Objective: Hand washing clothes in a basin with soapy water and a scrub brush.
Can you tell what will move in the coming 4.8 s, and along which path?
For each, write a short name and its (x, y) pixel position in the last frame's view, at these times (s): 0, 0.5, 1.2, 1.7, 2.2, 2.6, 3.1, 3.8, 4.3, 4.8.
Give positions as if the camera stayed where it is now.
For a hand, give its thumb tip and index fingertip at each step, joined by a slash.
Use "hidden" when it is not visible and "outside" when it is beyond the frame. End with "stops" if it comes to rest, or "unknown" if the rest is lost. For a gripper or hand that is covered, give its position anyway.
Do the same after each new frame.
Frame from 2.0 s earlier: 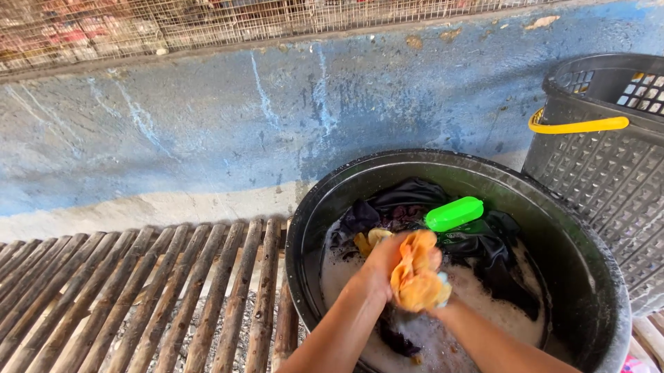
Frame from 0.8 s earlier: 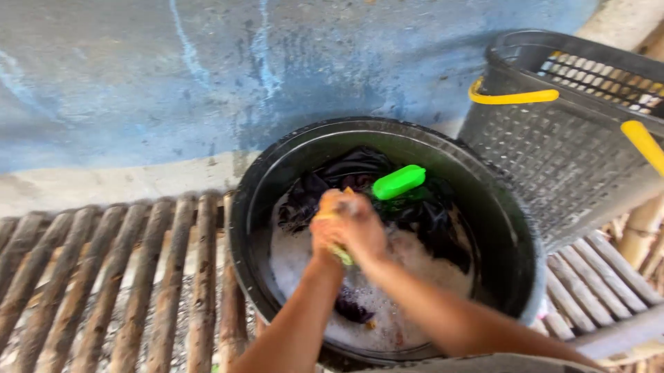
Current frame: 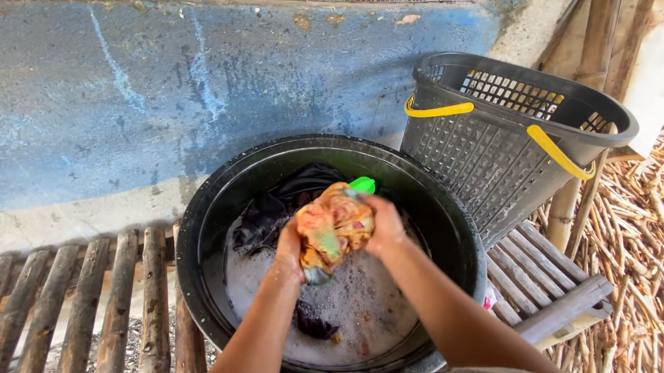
orange-yellow patterned cloth: (333, 226) (331, 250) (319, 248) (323, 254) (318, 262) (347, 287) (357, 284) (327, 269) (372, 274) (358, 274)
small white soap bar: hidden (277, 258) hidden hidden (317, 243) (364, 226) (417, 208) (408, 229) stops
left hand: (310, 212)/(330, 212) (296, 224)/(316, 223) (309, 232)/(326, 231) (305, 219)/(328, 220) (303, 227)/(320, 224) (339, 241)/(359, 250) (341, 246)/(345, 254) (291, 215)/(302, 217) (357, 221)/(362, 226) (334, 207)/(334, 205)
right hand: (365, 189)/(351, 191) (267, 273)/(279, 244) (282, 255)/(289, 237) (293, 246)/(298, 238) (297, 252)/(314, 235) (367, 227)/(362, 237) (431, 178)/(440, 181) (311, 239)/(308, 221) (354, 225)/(353, 228) (348, 251)/(347, 238)

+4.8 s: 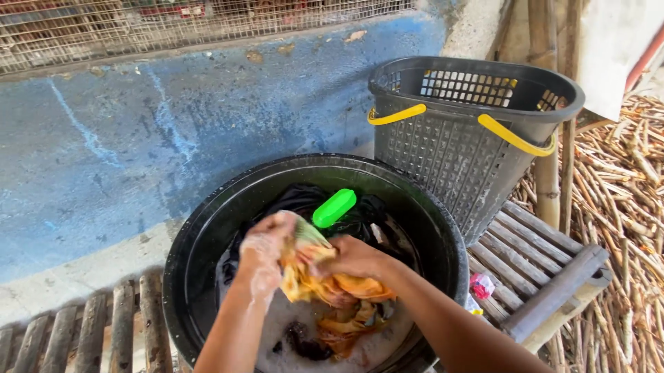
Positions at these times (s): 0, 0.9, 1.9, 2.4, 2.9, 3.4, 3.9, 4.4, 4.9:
orange-yellow patterned cloth: (330, 285) (340, 289) (335, 286) (337, 290) (332, 268) (340, 305) (338, 281) (303, 268) (334, 315)
left hand: (297, 224)/(298, 222) (322, 242)/(324, 235) (295, 250)/(311, 255) (318, 241)/(337, 255) (303, 222)/(309, 223) (316, 233)/(325, 234) (316, 238)/(329, 250) (260, 208)/(271, 208) (299, 240)/(308, 243)
right hand: (315, 264)/(316, 252) (324, 227)/(324, 230) (266, 268)/(268, 258) (312, 250)/(313, 247) (335, 268)/(340, 257) (296, 243)/(302, 237) (316, 206)/(330, 223) (314, 270)/(324, 251) (293, 244)/(298, 241)

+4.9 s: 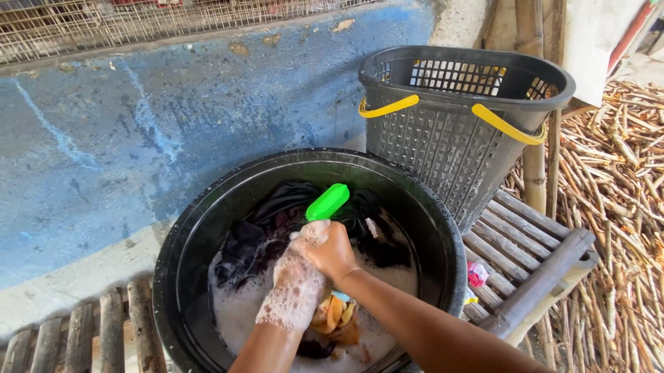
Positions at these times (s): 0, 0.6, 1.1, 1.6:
orange-yellow patterned cloth: (334, 314) (335, 297) (311, 264) (329, 271)
left hand: (295, 239)/(304, 241) (332, 252)/(332, 251) (277, 227)/(292, 225) (307, 230)/(324, 233)
right hand: (290, 244)/(295, 241) (329, 277)/(308, 237) (282, 237)/(271, 220) (288, 251)/(294, 249)

